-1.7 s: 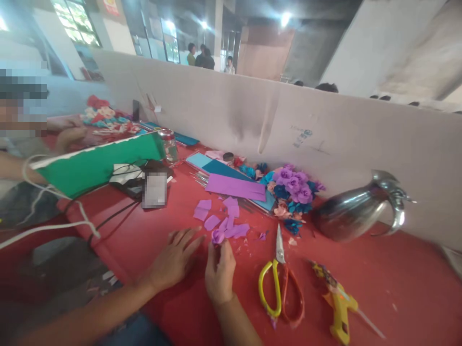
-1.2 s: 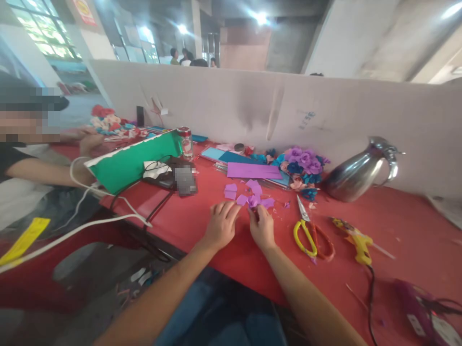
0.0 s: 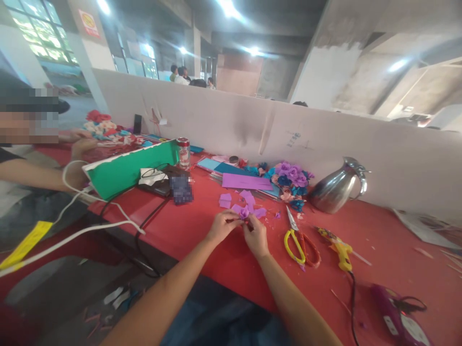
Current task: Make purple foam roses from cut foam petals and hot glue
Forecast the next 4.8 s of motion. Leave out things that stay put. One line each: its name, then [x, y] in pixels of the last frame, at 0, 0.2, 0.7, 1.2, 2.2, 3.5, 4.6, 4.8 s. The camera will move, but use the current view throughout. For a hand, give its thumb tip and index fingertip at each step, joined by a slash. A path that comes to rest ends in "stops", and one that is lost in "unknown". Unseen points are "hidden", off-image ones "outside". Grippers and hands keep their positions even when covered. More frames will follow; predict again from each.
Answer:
purple foam rose in progress: [245, 212] [245, 212] [247, 212] [244, 212] [245, 211] [244, 212] [249, 208] [254, 205]
left hand: [244, 220]/[242, 223] [243, 219]/[244, 223] [211, 200]/[211, 205] [194, 179]/[182, 172] [195, 180]/[184, 168] [197, 180]/[184, 167] [204, 177]/[197, 166] [244, 200]/[244, 200]
right hand: [245, 224]/[243, 224] [245, 224]/[244, 225] [244, 222]/[244, 225] [242, 221]/[242, 225] [242, 220]/[242, 224] [243, 220]/[242, 223] [245, 217]/[245, 221] [251, 214]/[252, 215]

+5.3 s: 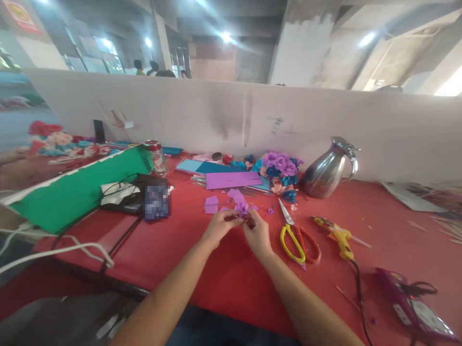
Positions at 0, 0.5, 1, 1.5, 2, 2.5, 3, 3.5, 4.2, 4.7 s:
left hand: [244, 221]/[244, 216] [180, 193]/[171, 183] [174, 188]/[154, 176] [175, 188]/[153, 174] [175, 188]/[152, 175] [176, 186]/[153, 173] [249, 218]/[248, 215] [242, 210]/[241, 208] [242, 213]/[242, 212] [246, 214]/[247, 216]
right hand: [244, 222]/[242, 219] [242, 218]/[245, 222] [240, 220]/[242, 224] [240, 221]/[241, 225] [240, 221]/[241, 225] [240, 220]/[242, 223] [248, 217]/[248, 209] [252, 215]/[253, 208] [247, 214]/[245, 214] [256, 206]/[251, 212]

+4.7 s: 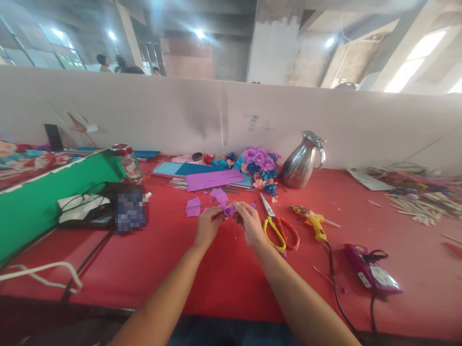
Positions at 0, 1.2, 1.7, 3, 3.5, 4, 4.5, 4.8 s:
purple foam rose in progress: [228, 210] [191, 193] [197, 197] [190, 205] [191, 205] [194, 204] [209, 217] [209, 217]
yellow hot glue gun: [315, 221] [315, 221] [315, 221] [315, 221] [315, 221] [312, 216] [317, 211] [277, 219]
cut purple foam petal: [207, 215] [207, 215] [205, 215] [209, 208] [211, 212] [211, 209] [224, 237] [221, 235]
left hand: [228, 213]/[230, 215] [200, 199]/[195, 202] [205, 202]/[202, 200] [212, 207]/[209, 206] [213, 209]/[211, 205] [219, 210]/[218, 210] [223, 228]/[223, 229] [220, 228]/[220, 231]
right hand: [236, 204]/[232, 211] [244, 213]/[239, 210] [208, 224]/[208, 224] [208, 214]/[210, 208] [217, 211]/[216, 210] [306, 219]/[309, 214] [311, 223]/[310, 222] [274, 233]/[274, 227]

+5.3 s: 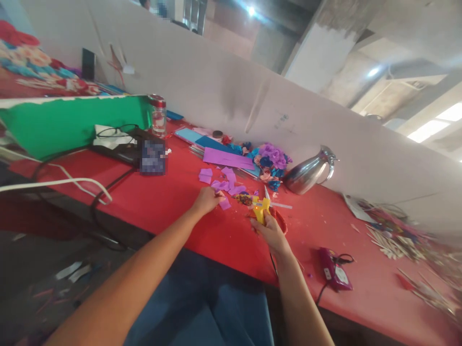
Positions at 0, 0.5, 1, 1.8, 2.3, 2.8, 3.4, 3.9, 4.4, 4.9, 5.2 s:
purple foam rose in progress: [217, 186] [216, 186] [216, 186] [216, 186] [219, 184] [229, 179] [234, 170] [235, 173] [236, 176] stops
yellow hot glue gun: [259, 206] [250, 208] [250, 208] [253, 205] [304, 211] [302, 215] stops
cut purple foam petal: [224, 204] [224, 203] [224, 202] [224, 204] [226, 199] [232, 192] [248, 180] [244, 181] stops
right hand: [250, 219]/[251, 214] [247, 217]/[246, 223] [245, 217]/[246, 222] [250, 212]/[251, 217] [296, 209]/[298, 215] [235, 190]/[234, 190] [255, 178]/[250, 180] [251, 180]/[246, 181] [248, 179]/[242, 180] stops

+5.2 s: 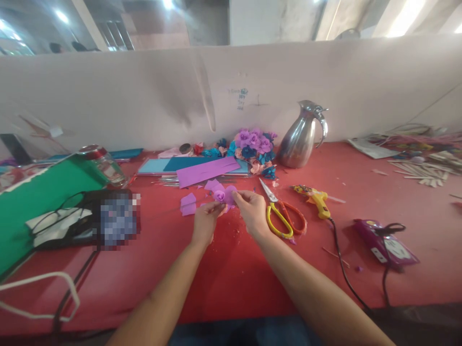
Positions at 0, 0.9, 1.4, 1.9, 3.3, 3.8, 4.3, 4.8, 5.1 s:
left hand: [228, 205]/[226, 205] [225, 206]/[226, 204] [222, 205]/[224, 202] stops
right hand: [234, 192]/[229, 194] [229, 194]/[225, 198] [227, 197]/[222, 199] [228, 204]/[220, 202] [223, 206]/[221, 202] [220, 206]/[219, 202] [228, 204]/[228, 191] [249, 188]/[246, 184] [235, 197]/[232, 194]

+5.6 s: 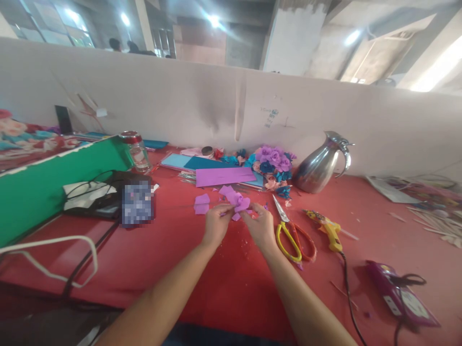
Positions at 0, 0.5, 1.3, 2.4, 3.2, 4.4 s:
purple foam rose in progress: [240, 203] [241, 203] [229, 194] [233, 194] [230, 196] [232, 199]

